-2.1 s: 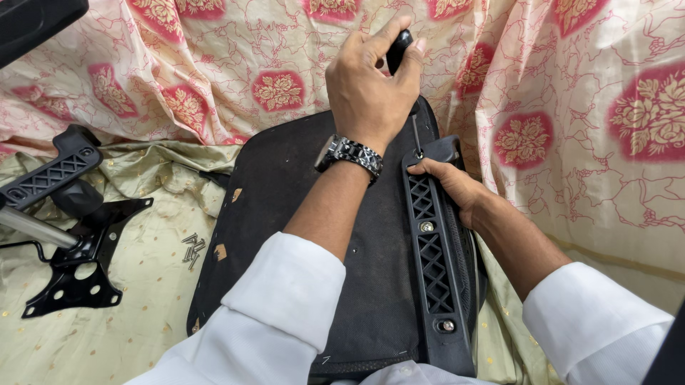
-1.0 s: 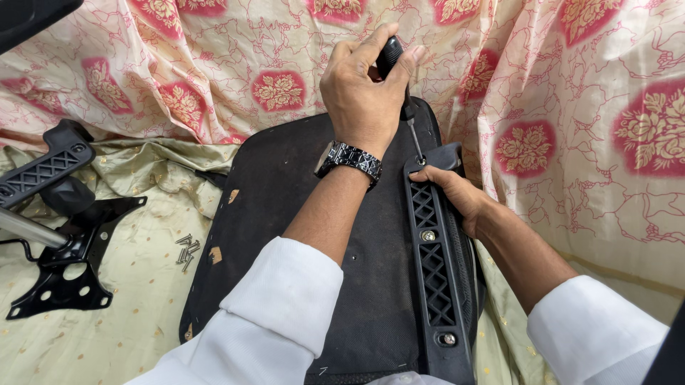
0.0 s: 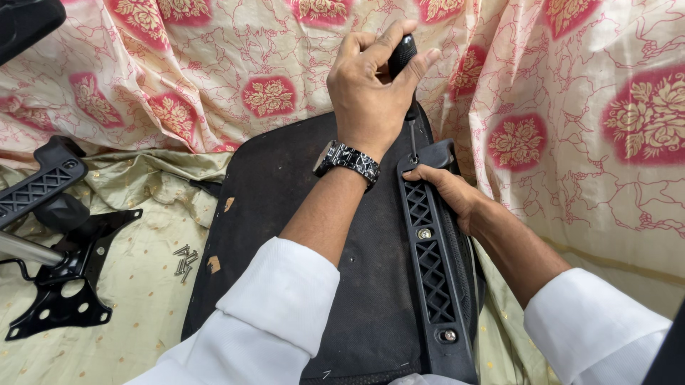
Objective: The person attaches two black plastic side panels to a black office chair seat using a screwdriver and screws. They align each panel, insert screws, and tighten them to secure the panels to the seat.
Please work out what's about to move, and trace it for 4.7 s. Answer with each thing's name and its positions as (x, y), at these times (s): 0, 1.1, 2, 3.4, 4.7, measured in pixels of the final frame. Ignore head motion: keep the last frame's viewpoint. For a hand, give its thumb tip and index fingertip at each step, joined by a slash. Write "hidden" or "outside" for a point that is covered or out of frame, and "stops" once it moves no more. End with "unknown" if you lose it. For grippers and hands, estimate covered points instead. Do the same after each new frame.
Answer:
black-handled screwdriver: (407, 81) (397, 91) (391, 93) stops
left hand: (433, 55)/(411, 21) (414, 55)/(389, 28) (394, 56)/(387, 28) (400, 51)/(378, 32) (399, 46)/(373, 33)

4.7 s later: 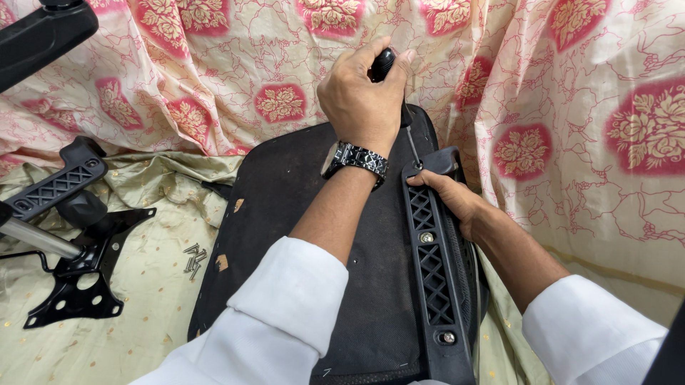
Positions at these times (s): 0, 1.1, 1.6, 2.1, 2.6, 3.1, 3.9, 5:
black-handled screwdriver: (396, 96) (401, 94) (396, 89) (400, 80) (389, 102) (400, 95) (396, 93) (399, 100)
left hand: (408, 54)/(383, 42) (413, 62)/(402, 36) (417, 60)/(391, 38) (425, 61)/(403, 39) (401, 66)/(386, 51) (420, 61)/(402, 38) (412, 64)/(398, 36) (402, 66)/(402, 41)

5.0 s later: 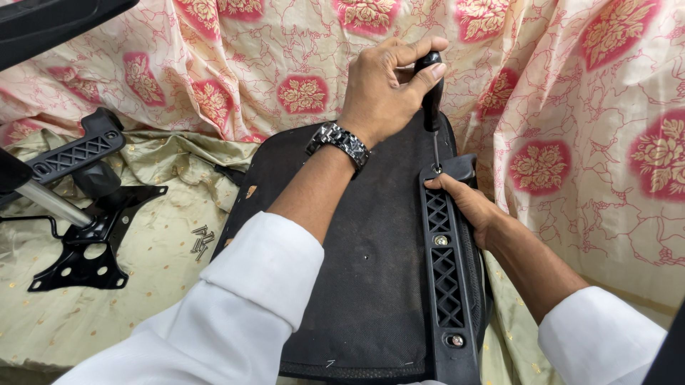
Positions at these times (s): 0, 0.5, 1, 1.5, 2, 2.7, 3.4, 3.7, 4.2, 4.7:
black-handled screwdriver: (432, 102) (430, 99) (440, 83) (440, 96) (449, 87) (411, 84) (349, 313) (343, 326) outside (100, 220)
left hand: (440, 67)/(444, 42) (428, 59)/(434, 44) (446, 24)/(456, 66) (436, 33)/(450, 70) (460, 32)/(463, 73) outside/(396, 29) (295, 121)/(304, 155) (323, 117)/(325, 139) (271, 147)/(273, 174) (217, 206)/(200, 205)
right hand: (429, 183)/(429, 201) (430, 183)/(429, 201) (433, 185)/(430, 202) (433, 185)/(431, 200) (431, 186)/(429, 201) (436, 177)/(437, 196) (439, 177)/(451, 195) (437, 178)/(456, 196) (392, 190)/(436, 156) (324, 242)/(345, 216)

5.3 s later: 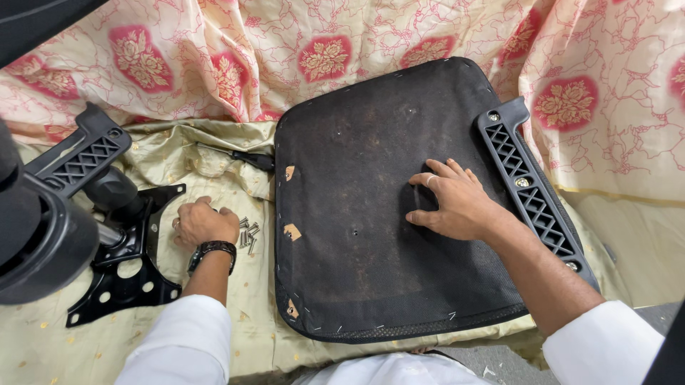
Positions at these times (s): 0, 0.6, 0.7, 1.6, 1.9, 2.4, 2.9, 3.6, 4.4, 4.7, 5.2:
black-handled screwdriver: (206, 222) (169, 246) stops
black office chair seat: (407, 203) (402, 202) (399, 203) (410, 192) (421, 185) (450, 176) (451, 181) (444, 169) (435, 169) stops
black plastic lattice side panel: (531, 198) (530, 210) (530, 206) (579, 205) (596, 202) (623, 212) (623, 212) hidden hidden hidden hidden
black plastic lattice side panel: (70, 169) (70, 169) (70, 169) (70, 169) (70, 169) (70, 169) (70, 169) (70, 169) outside outside outside
left hand: (224, 215)/(211, 204) (290, 192)/(268, 192) (292, 189)/(274, 197) (265, 136)/(282, 141) (280, 140)/(298, 139) (302, 111)/(322, 111) (237, 135)/(286, 119) (90, 222)/(97, 224) outside outside outside
right hand: (412, 221)/(415, 181) (491, 163)/(545, 130) (482, 163)/(541, 148) (531, 158)/(524, 183) (539, 161)/(549, 177) (523, 131)/(557, 91) (243, 181)/(287, 174) (264, 165)/(322, 146) (265, 169)/(308, 145) (268, 170)/(310, 148) (260, 166)/(306, 145)

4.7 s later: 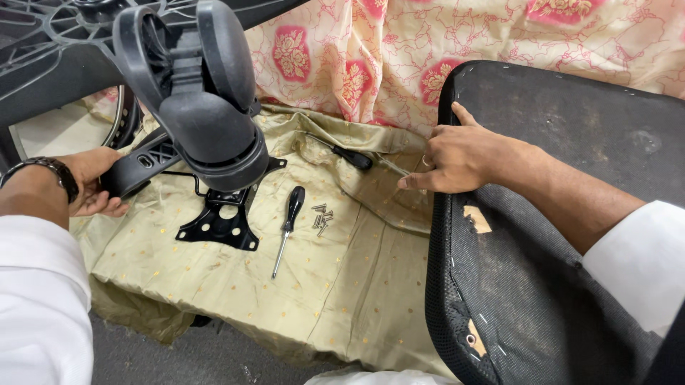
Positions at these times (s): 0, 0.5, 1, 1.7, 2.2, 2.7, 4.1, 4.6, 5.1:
black office chair seat: (578, 230) (580, 230) (582, 231) (574, 240) (606, 248) (608, 237) (575, 219) (562, 222) (562, 220)
black plastic lattice side panel: (158, 155) (127, 138) (113, 194) (234, 304) (423, 237) (417, 241) (390, 208) (386, 221) (407, 217)
left hand: (109, 164)/(113, 193) (82, 176)/(93, 203) (61, 282)/(80, 287) outside (382, 345)/outside (417, 323)/(460, 366) (376, 187)/(404, 195) (380, 171)/(404, 183) (403, 169)/(422, 185)
right hand: (406, 184)/(443, 174) (403, 178)/(441, 171) (403, 179)/(452, 176) (423, 154)/(440, 156) (444, 149)/(439, 155) (441, 144)/(445, 144) (422, 158)/(429, 163) (415, 166)/(420, 169) (431, 161)/(414, 144)

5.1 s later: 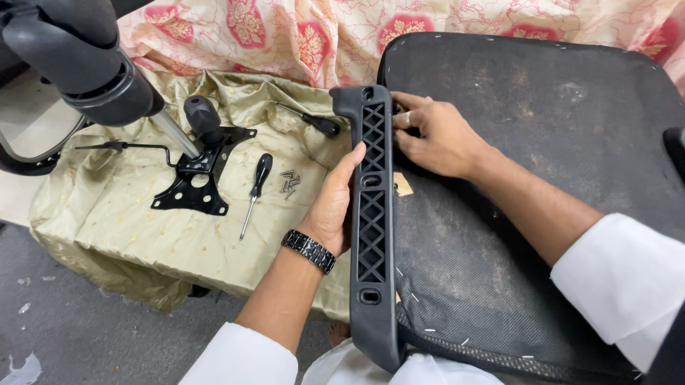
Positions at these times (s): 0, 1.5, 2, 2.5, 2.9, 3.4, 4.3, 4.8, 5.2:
black plastic lattice side panel: (371, 198) (377, 204) (386, 200) (388, 207) (387, 208) (386, 209) (382, 216) (386, 215) (391, 213)
left hand: (362, 145)/(384, 163) (369, 147)/(390, 159) (371, 160)/(382, 166) (378, 175)/(387, 159) (378, 174)/(390, 162) (367, 160)/(387, 168) (371, 171)/(389, 166) (367, 165)/(393, 169) (372, 174)/(388, 185)
right hand: (396, 136)/(379, 117) (386, 181)/(412, 162) (392, 175)/(421, 145) (383, 211)/(415, 160) (359, 237)/(432, 178) (359, 243)/(426, 162) (358, 235)/(420, 189) (362, 225)/(427, 180) (370, 226)/(437, 174)

